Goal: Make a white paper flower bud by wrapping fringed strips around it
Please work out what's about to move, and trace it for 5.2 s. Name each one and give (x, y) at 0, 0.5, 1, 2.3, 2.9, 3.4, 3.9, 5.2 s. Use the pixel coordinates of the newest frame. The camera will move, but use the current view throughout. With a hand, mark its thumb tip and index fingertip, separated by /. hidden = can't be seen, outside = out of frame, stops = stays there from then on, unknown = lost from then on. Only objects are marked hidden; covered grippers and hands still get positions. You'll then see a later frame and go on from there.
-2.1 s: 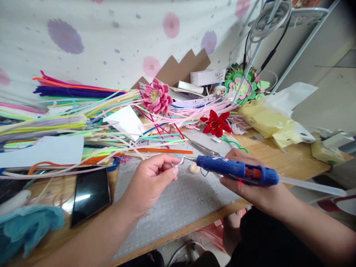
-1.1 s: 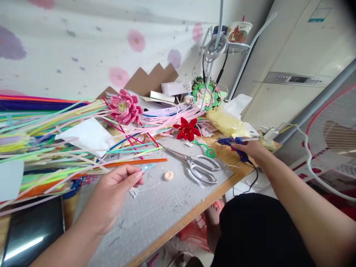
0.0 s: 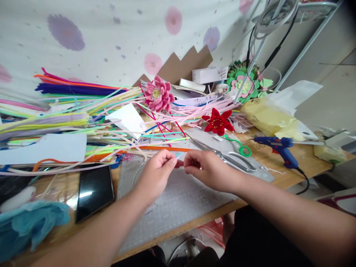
small white paper strip: (177, 156) (178, 156) (174, 153) (178, 161) (180, 166) (181, 170) stops
thin white string: (182, 166) (184, 168) (178, 166) (179, 170) (184, 169) (186, 176) stops
left hand: (178, 158)/(178, 163) (180, 158)/(177, 165) (179, 154)/(174, 160) (175, 160)/(174, 169) (174, 166)/(174, 173) (177, 171)/(177, 177) stops
right hand: (187, 169)/(187, 170) (194, 167)/(196, 164) (180, 170)/(177, 167) (182, 169)/(185, 169) (185, 167)/(185, 164) (184, 168)/(186, 172) (187, 165)/(188, 171) (186, 174)/(185, 174)

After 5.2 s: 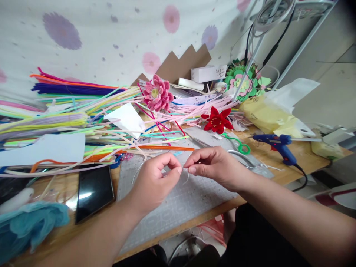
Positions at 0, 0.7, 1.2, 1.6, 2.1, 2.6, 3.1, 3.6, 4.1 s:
small white paper strip: (183, 168) (182, 168) (184, 169) (185, 170) (185, 170) (184, 170) (183, 174) (182, 172) (179, 183)
right hand: (187, 172)/(185, 172) (183, 170)/(184, 170) (186, 168)/(184, 171) (186, 170)/(184, 172) (187, 169)/(187, 171) (188, 170)/(188, 174) (187, 173)/(187, 177) (189, 169)/(186, 175) (189, 165)/(187, 172)

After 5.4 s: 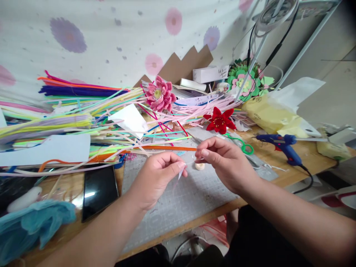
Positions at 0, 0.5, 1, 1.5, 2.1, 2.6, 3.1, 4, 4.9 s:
small white paper strip: (181, 172) (176, 172) (171, 169) (181, 165) (184, 166) stops
thin white string: (190, 162) (188, 159) (183, 159) (187, 165) hidden hidden hidden (189, 172) (191, 173)
left hand: (185, 162)/(185, 170) (180, 160)/(180, 167) (176, 154)/(177, 160) (179, 161)/(180, 167) (182, 166)/(185, 169) (185, 165)/(187, 172) (182, 167)/(186, 169) (182, 166)/(185, 167) (185, 164)/(185, 169)
right hand: (199, 151)/(199, 152) (237, 127)/(242, 132) (275, 129)/(273, 140) (198, 164)/(197, 161) (184, 166)/(190, 162) (184, 170)/(192, 161) (190, 169)/(193, 159) (190, 163)/(195, 157) (189, 167)/(195, 157)

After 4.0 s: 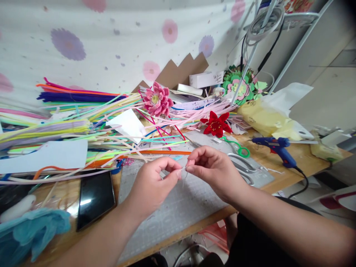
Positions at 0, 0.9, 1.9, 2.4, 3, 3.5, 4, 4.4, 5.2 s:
blue hot glue gun: (276, 146) (276, 146) (276, 146) (276, 146) (276, 146) (298, 130) (222, 175) (222, 174) (220, 176)
small white paper strip: (181, 170) (181, 171) (181, 171) (183, 171) (171, 163) (174, 163) (166, 166) stops
thin white string: (185, 178) (187, 179) (186, 179) (186, 179) (180, 167) hidden hidden hidden hidden
left hand: (179, 172)/(181, 173) (181, 169)/(181, 175) (180, 170)/(179, 178) (182, 169)/(181, 175) (173, 161)/(172, 166) (174, 162)/(173, 169) (171, 162)/(171, 168) (171, 163)/(172, 169) (172, 164)/(175, 171)
right hand: (186, 169)/(191, 162) (184, 173)/(191, 162) (186, 169)/(190, 161) (187, 170)/(189, 164) (296, 149)/(303, 155) (271, 137)/(270, 137) (209, 184)/(219, 186) (209, 182)/(219, 185) (214, 185)/(214, 185)

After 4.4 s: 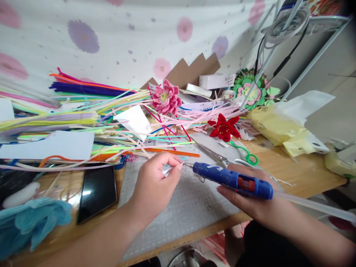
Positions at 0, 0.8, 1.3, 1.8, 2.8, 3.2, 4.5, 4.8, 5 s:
blue hot glue gun: (234, 181) (230, 183) (247, 163) (222, 156) (221, 155) (217, 155) (273, 166) stops
large silver scissors: (216, 156) (216, 156) (216, 156) (216, 156) (216, 156) (216, 156) (216, 156) (235, 163) (230, 166)
small white paper strip: (175, 167) (174, 169) (181, 167) (191, 177) (191, 176) (190, 176) (186, 164) (183, 161) (179, 157)
thin white string: hidden hidden (190, 173) (192, 178) (197, 190) (194, 188) (188, 179) (186, 174) (183, 171)
left hand: (179, 164)/(180, 170) (179, 165)/(183, 172) (184, 166)/(184, 172) (193, 176)/(192, 185) (193, 175)/(192, 182) (192, 174)/(192, 181) (187, 162)/(184, 167) (184, 159)/(183, 165) (180, 156)/(180, 163)
right hand: (218, 187)/(229, 192) (223, 191)/(223, 191) (223, 175)/(223, 167) (200, 180)/(201, 163) (200, 181)/(200, 164) (196, 179)/(197, 165) (325, 141)/(328, 138) (242, 172)/(233, 162) (238, 172)/(230, 157)

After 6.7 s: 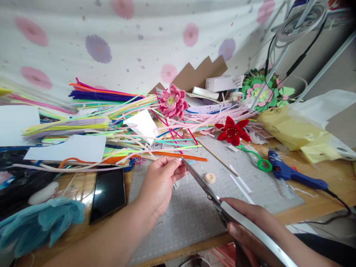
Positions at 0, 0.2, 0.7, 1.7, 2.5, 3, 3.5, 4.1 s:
large silver scissors: (225, 210) (224, 209) (225, 208) hidden (273, 199) (256, 175) (267, 187) (267, 187)
small white paper strip: (181, 159) (181, 160) (181, 160) (159, 175) (154, 153) (184, 163) (188, 168) (187, 169)
left hand: (182, 159)/(180, 163) (183, 159)/(180, 163) (182, 160)/(180, 164) (162, 174)/(158, 178) (161, 157)/(159, 162) (188, 163)/(184, 170) (189, 167)/(187, 173) (188, 167)/(187, 174)
right hand: (219, 224)/(211, 216) (223, 222)/(215, 210) (223, 224)/(212, 211) unknown

